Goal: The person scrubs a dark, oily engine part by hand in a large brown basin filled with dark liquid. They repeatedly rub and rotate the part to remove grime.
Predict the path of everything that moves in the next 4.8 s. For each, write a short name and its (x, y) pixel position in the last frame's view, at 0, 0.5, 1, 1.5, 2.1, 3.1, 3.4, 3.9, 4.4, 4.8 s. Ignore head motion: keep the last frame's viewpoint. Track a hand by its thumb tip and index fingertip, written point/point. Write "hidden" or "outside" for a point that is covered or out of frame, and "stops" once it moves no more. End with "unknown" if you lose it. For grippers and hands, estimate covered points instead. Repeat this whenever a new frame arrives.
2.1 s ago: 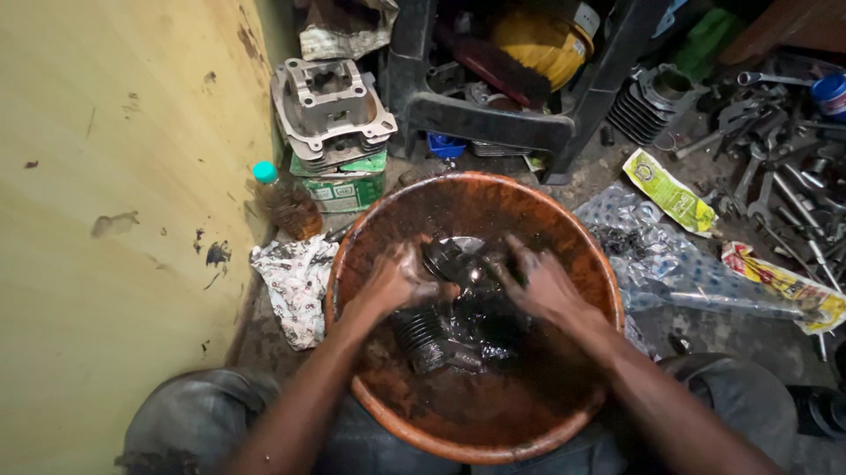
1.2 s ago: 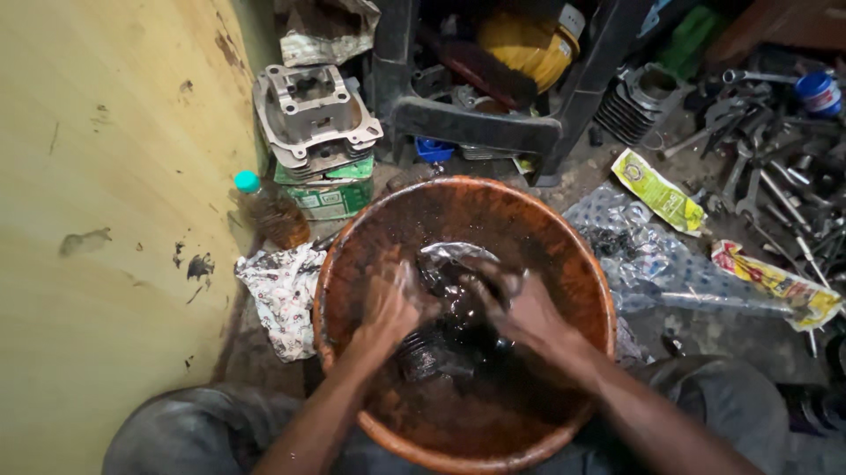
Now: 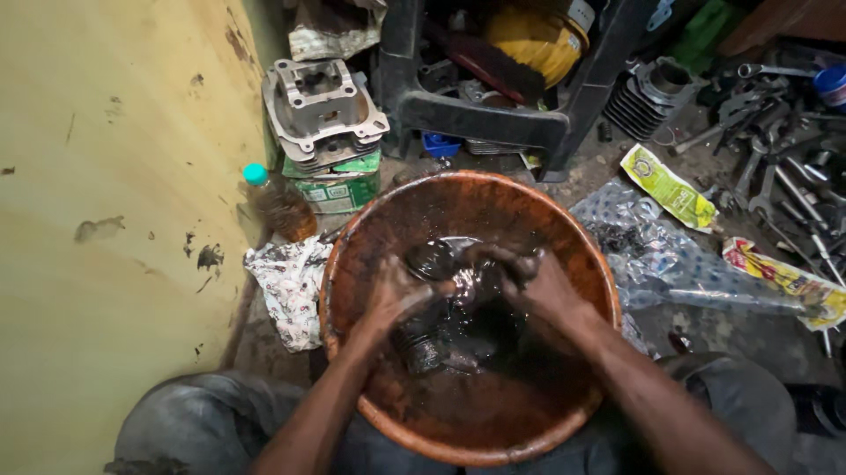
black ribbed rubber boot: (431, 264) (433, 259) (449, 270) (453, 277) (452, 279) (446, 270) (457, 275) (460, 272) (457, 278) (452, 278)
dark oily scrubbing pad: (494, 270) (498, 268) (495, 269) (495, 264) (501, 258) (498, 255) (470, 272) (507, 242) (484, 272) (487, 258)
left hand: (449, 289)/(408, 244) (431, 294)/(414, 225) (460, 294)/(413, 247) (471, 300)/(447, 246) (462, 308)/(451, 246) (472, 294)/(454, 246) (477, 301)/(445, 245) (473, 307)/(436, 249) (482, 310)/(471, 255) (478, 310)/(458, 256)
right hand: (500, 264)/(479, 245) (505, 282)/(509, 272) (494, 281)/(469, 260) (499, 268)/(487, 242) (508, 268)/(488, 235) (495, 264)/(505, 239) (486, 262)/(479, 243) (490, 259)/(492, 229) (496, 274)/(475, 239) (498, 263)/(488, 231)

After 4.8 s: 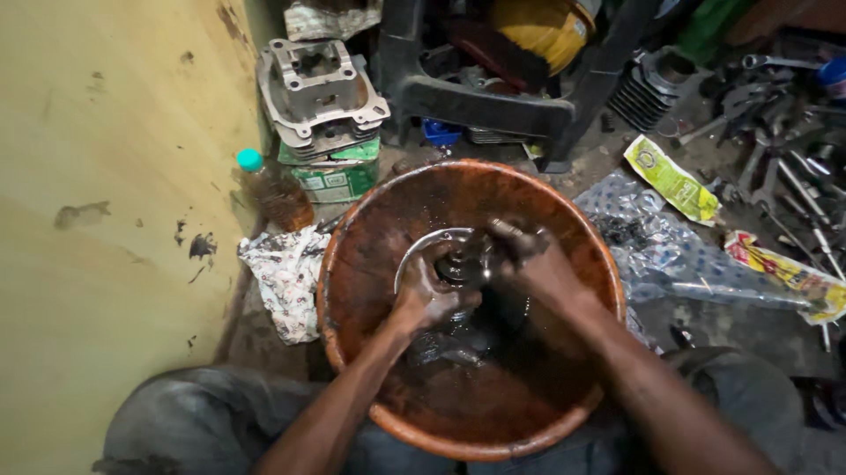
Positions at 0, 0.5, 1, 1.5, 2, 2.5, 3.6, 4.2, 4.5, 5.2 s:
black ribbed rubber boot: (455, 268) (443, 266) (414, 257) (411, 253) (403, 257) (429, 255) (426, 255) (427, 251) (425, 246) (431, 249)
dark oily scrubbing pad: (490, 248) (500, 279) (464, 256) (456, 274) (455, 275) (479, 258) (479, 299) (520, 279) (511, 276) (477, 286)
left hand: (480, 301)/(461, 246) (426, 223)/(427, 222) (431, 240)/(441, 237) (441, 248)/(433, 243) (427, 255)/(373, 243) (435, 246)/(441, 243) (452, 247)/(458, 247) (449, 250)/(450, 247) stops
right hand: (502, 253)/(492, 221) (508, 292)/(513, 274) (465, 264)/(492, 229) (444, 282)/(473, 254) (456, 266)/(481, 238) (486, 269)/(491, 243) (499, 313)/(484, 297) (518, 294)/(523, 271) (520, 285)/(529, 279) (478, 293)/(459, 261)

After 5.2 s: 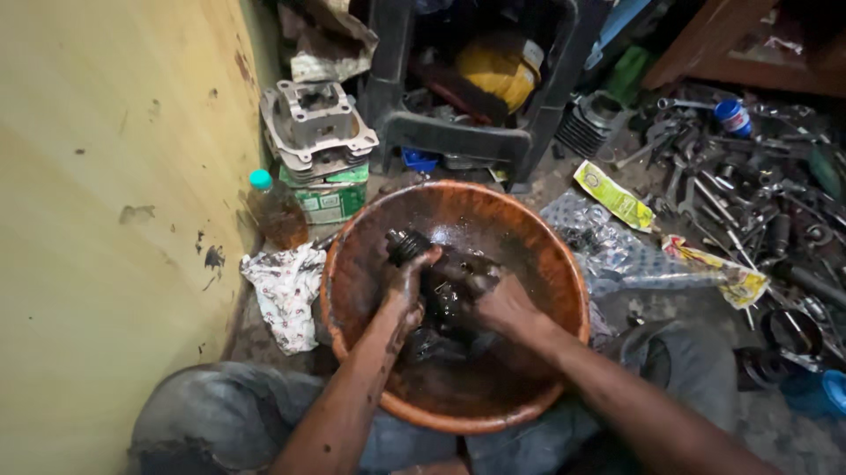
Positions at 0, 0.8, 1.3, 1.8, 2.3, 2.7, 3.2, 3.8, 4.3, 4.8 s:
black ribbed rubber boot: (422, 256) (426, 262) (417, 261) (416, 257) (423, 257) (419, 258) (410, 268) (409, 268) (413, 266) (422, 258)
dark oily scrubbing pad: (465, 282) (489, 266) (469, 286) (451, 279) (484, 276) (493, 275) (464, 272) (450, 290) (447, 284) (493, 260)
left hand: (437, 251)/(436, 250) (438, 249)/(432, 247) (428, 247)/(439, 253) (421, 235)/(439, 241) (417, 238)/(433, 240) (423, 244)/(432, 244) (427, 256)/(436, 256) (424, 249)/(434, 250) (431, 247)/(441, 254) (442, 254)/(450, 258)
right hand: (466, 289)/(449, 261) (476, 288)/(461, 259) (466, 305)/(448, 275) (466, 295)/(450, 259) (499, 273)/(496, 255) (492, 278)/(496, 250) (457, 273)/(473, 247) (451, 302)/(463, 271) (444, 300)/(448, 276) (487, 252)/(503, 235)

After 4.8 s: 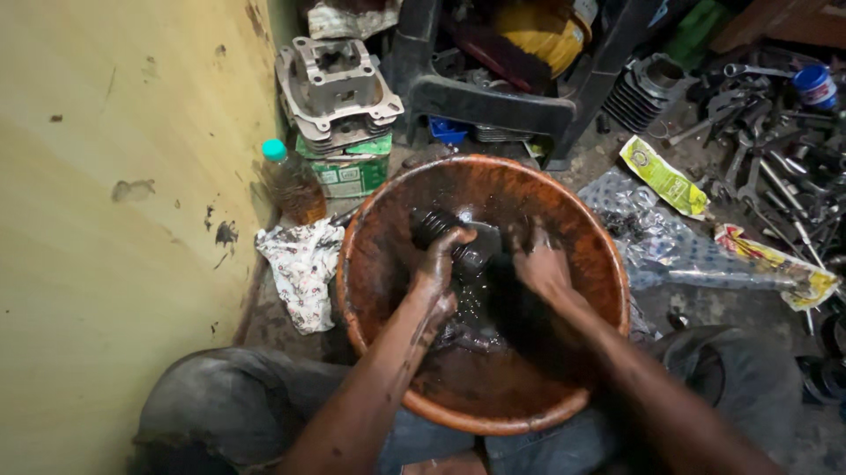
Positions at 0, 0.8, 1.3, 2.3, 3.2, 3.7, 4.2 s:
black ribbed rubber boot: (446, 239) (430, 244) (433, 241) (428, 237) (432, 240) (429, 242) (429, 246)
dark oily scrubbing pad: (521, 243) (498, 242) (498, 246) (490, 253) (507, 237) (504, 246) (494, 252)
left hand: (467, 236)/(475, 239) (456, 236)/(459, 233) (450, 235)/(455, 233) (453, 235)/(464, 230) (437, 243)/(442, 244) (445, 233)/(458, 234) (449, 244)/(452, 241)
right hand: (516, 233)/(533, 215) (486, 258)/(499, 239) (493, 272)/(497, 248) (490, 260)/(520, 234) (499, 241)/(529, 214) (495, 256)/(500, 246) (493, 259)/(487, 245)

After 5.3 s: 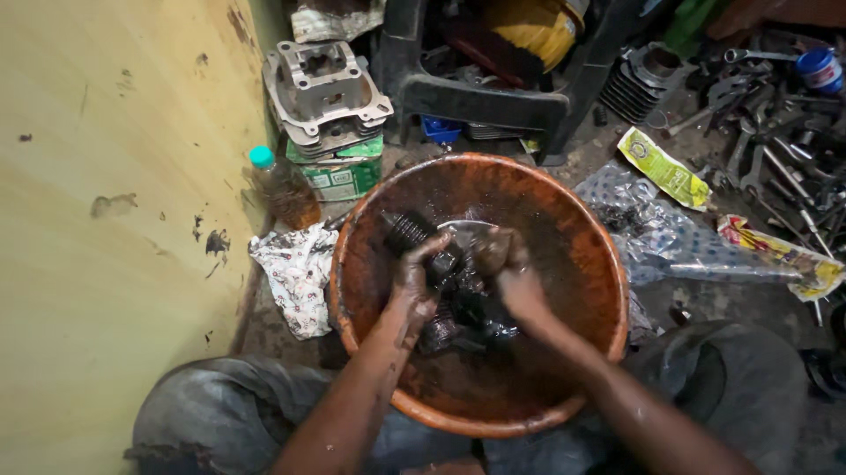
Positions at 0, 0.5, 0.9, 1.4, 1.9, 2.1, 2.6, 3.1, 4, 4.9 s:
dark oily scrubbing pad: (490, 252) (490, 245) (456, 282) (480, 273) (502, 245) (480, 260) (474, 267) (477, 263) (495, 253) (483, 255)
left hand: (443, 237)/(449, 233) (445, 242)/(454, 239) (440, 238)/(451, 239) (430, 230)/(447, 231) (429, 238)/(442, 235) (446, 244)/(453, 240) (446, 251)/(452, 253) (449, 251)/(454, 244) (437, 240)/(447, 233) (427, 240)/(432, 239)
right hand: (484, 263)/(484, 253) (476, 256)/(487, 250) (454, 282)/(470, 244) (499, 300)/(474, 260) (496, 254)/(508, 237) (480, 261)/(488, 236) (475, 259)/(484, 228) (479, 280)/(501, 245) (510, 276)/(470, 247) (492, 286)/(458, 260)

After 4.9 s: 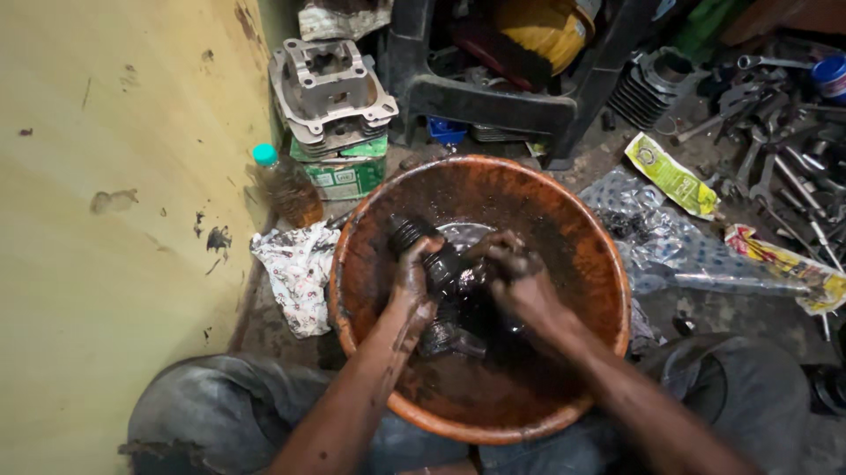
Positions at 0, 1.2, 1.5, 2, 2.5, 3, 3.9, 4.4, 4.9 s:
dark oily scrubbing pad: (488, 260) (469, 274) (477, 266) (513, 259) (477, 277) (490, 269) (502, 267) (510, 272) (488, 267)
left hand: (432, 243)/(437, 242) (447, 246)/(454, 240) (441, 250)/(450, 245) (416, 234)/(441, 232) (434, 227)/(450, 233) (426, 228)/(433, 226) (418, 225)/(436, 228) (441, 242)/(451, 243) (439, 241)/(451, 241)
right hand: (496, 291)/(463, 263) (483, 288)/(459, 263) (481, 288)/(454, 265) (523, 268)/(530, 254) (495, 286)/(468, 257) (492, 280)/(471, 257) (512, 270)/(502, 240) (517, 266)/(520, 271) (486, 286)/(465, 262)

